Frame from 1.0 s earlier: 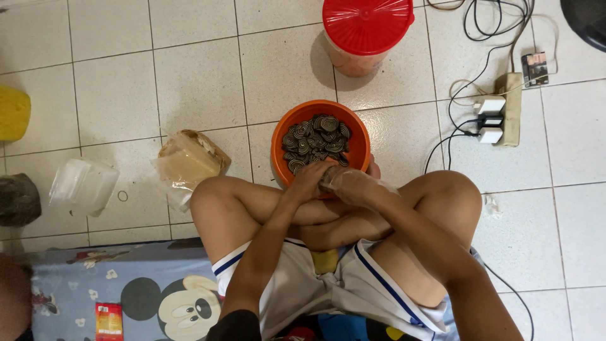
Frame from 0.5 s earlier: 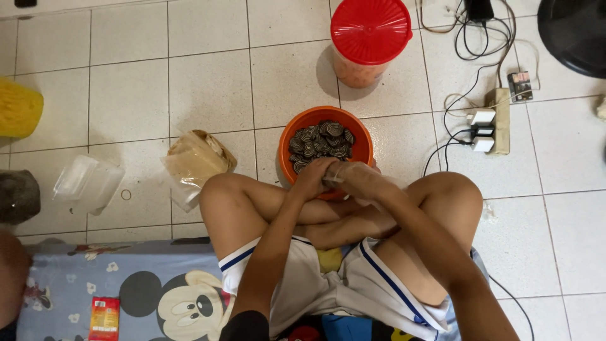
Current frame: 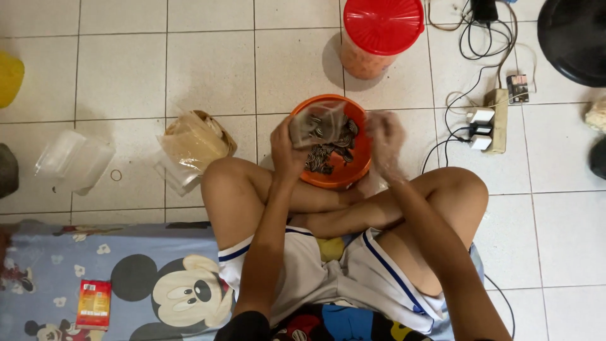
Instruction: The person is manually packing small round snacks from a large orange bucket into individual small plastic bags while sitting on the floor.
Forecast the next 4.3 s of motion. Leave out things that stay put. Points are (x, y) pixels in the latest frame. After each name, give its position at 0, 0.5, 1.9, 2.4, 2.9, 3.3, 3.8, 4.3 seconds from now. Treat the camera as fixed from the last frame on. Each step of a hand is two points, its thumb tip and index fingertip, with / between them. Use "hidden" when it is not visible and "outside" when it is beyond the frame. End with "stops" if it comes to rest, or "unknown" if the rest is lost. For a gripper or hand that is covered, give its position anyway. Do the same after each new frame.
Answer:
small clear plastic bag of snacks: (316, 126) (320, 127) (329, 133) (328, 139) (324, 141) (335, 156) (336, 156) (320, 130)
left hand: (311, 143)/(292, 118) (306, 134)/(294, 113) (316, 148)/(306, 122) (314, 156)/(305, 132) (314, 161)/(302, 135) (331, 172)/(325, 141) (328, 171)/(326, 141) (321, 151)/(302, 127)
right hand: (373, 117)/(368, 121) (308, 170)/(318, 158) (331, 175)/(336, 176) (333, 172)/(332, 173) (352, 138)/(350, 131) (353, 148)/(347, 141) (350, 156)/(344, 151) (377, 111)/(373, 108)

